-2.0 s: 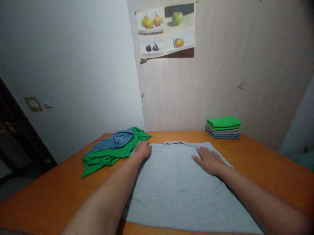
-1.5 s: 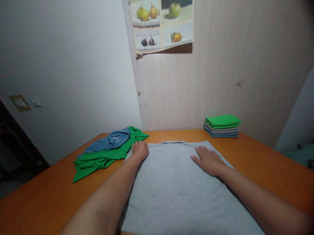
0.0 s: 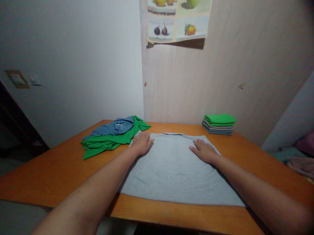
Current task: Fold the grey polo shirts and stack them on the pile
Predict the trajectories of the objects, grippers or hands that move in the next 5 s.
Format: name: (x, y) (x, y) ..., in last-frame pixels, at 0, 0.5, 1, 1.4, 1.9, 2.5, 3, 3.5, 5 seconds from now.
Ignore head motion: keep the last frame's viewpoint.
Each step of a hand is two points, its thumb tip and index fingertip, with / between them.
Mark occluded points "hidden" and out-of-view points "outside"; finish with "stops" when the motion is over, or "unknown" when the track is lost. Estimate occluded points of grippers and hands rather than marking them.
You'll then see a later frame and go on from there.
grey polo shirt: (177, 167) (175, 165) (173, 164) (172, 164) (174, 164) (175, 164) (175, 158) (174, 176) (172, 156)
left hand: (153, 140)/(150, 136) (146, 157)/(147, 149) (145, 163)/(146, 152) (141, 174)/(145, 159) (138, 177)/(139, 168) (128, 180)/(127, 182) (127, 179)/(128, 178) (103, 188)/(105, 187) (133, 137)/(131, 140)
right hand: (190, 148)/(194, 142) (198, 157)/(199, 149) (207, 161)/(206, 153) (218, 174)/(217, 160) (249, 194)/(237, 185) (248, 195)/(243, 195) (247, 193)/(236, 187) (279, 208)/(269, 205) (215, 144)/(217, 145)

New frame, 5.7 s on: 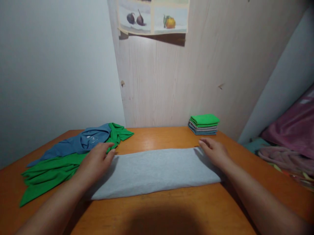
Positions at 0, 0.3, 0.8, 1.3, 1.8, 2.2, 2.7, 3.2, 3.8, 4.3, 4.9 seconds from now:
grey polo shirt: (158, 171) (157, 170) (158, 170) (164, 168) (162, 168) (159, 169) (158, 168) (158, 169) (161, 168) (162, 168) (164, 168)
left hand: (116, 150)/(115, 146) (143, 166)/(140, 156) (146, 171)/(139, 158) (136, 168)/(128, 158) (131, 169)/(124, 159) (147, 166)/(144, 157) (159, 173)/(155, 159) (161, 175)/(154, 159) unknown
right hand: (200, 143)/(199, 141) (182, 159)/(184, 150) (187, 157)/(193, 149) (188, 159)/(193, 150) (188, 158)/(193, 150) (169, 157)/(173, 147) (158, 167)/(161, 157) (161, 164)/(167, 153) (172, 163)/(178, 150) (184, 159)/(191, 151) (188, 160)/(193, 151)

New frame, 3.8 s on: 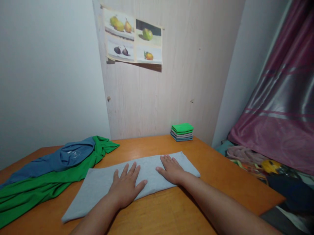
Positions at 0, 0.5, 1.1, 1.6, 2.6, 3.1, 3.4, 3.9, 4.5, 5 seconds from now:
grey polo shirt: (147, 176) (148, 176) (150, 176) (149, 176) (144, 178) (143, 179) (143, 179) (145, 177) (145, 177) (146, 168)
right hand: (157, 169)/(162, 158) (167, 165)/(173, 157) (171, 165)/(176, 157) (171, 165)/(176, 157) (170, 165)/(175, 157) (171, 165)/(176, 157) (170, 165)/(176, 157) (173, 163)/(175, 156) (179, 163)/(174, 158) (180, 153)/(179, 152)

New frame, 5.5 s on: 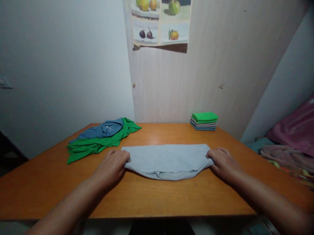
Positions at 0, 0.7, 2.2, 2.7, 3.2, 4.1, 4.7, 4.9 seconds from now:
left hand: (124, 164)/(127, 164) (123, 168)/(120, 170) (151, 165)/(154, 162) (150, 174)/(152, 174) (165, 149)/(165, 145) (173, 163)/(168, 150) stops
right hand: (212, 161)/(209, 159) (232, 163)/(230, 165) (214, 166)/(204, 158) (223, 172)/(213, 168) (191, 143)/(187, 144) (176, 152)/(182, 146) (190, 150)/(198, 145) (190, 150)/(198, 144)

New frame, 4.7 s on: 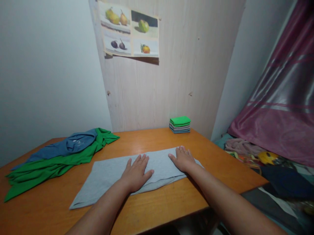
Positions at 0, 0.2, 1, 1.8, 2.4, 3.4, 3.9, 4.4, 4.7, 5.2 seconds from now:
grey polo shirt: (153, 169) (150, 169) (151, 171) (151, 171) (152, 171) (156, 169) (150, 172) (148, 172) (146, 172) (157, 168)
left hand: (152, 172)/(148, 159) (153, 172)/(149, 159) (125, 175)/(117, 165) (121, 182)/(116, 167) (132, 182)/(129, 166) (156, 175)/(151, 159) (95, 168)/(92, 168) (100, 179)/(90, 181) (103, 173)/(95, 176) (135, 161)/(131, 160)

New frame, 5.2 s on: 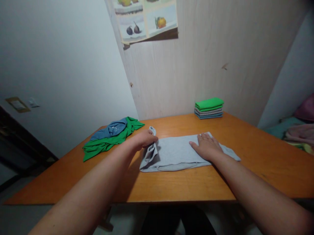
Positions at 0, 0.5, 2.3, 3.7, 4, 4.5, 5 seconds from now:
left hand: (157, 143)/(153, 142) (165, 148)/(162, 148) (153, 133)/(151, 140) (175, 151)/(171, 142) unknown
right hand: (191, 142)/(199, 136) (190, 142)/(199, 136) (191, 143)/(199, 136) (192, 143)/(200, 136) (189, 142)/(196, 135) (198, 138)/(203, 136) unknown

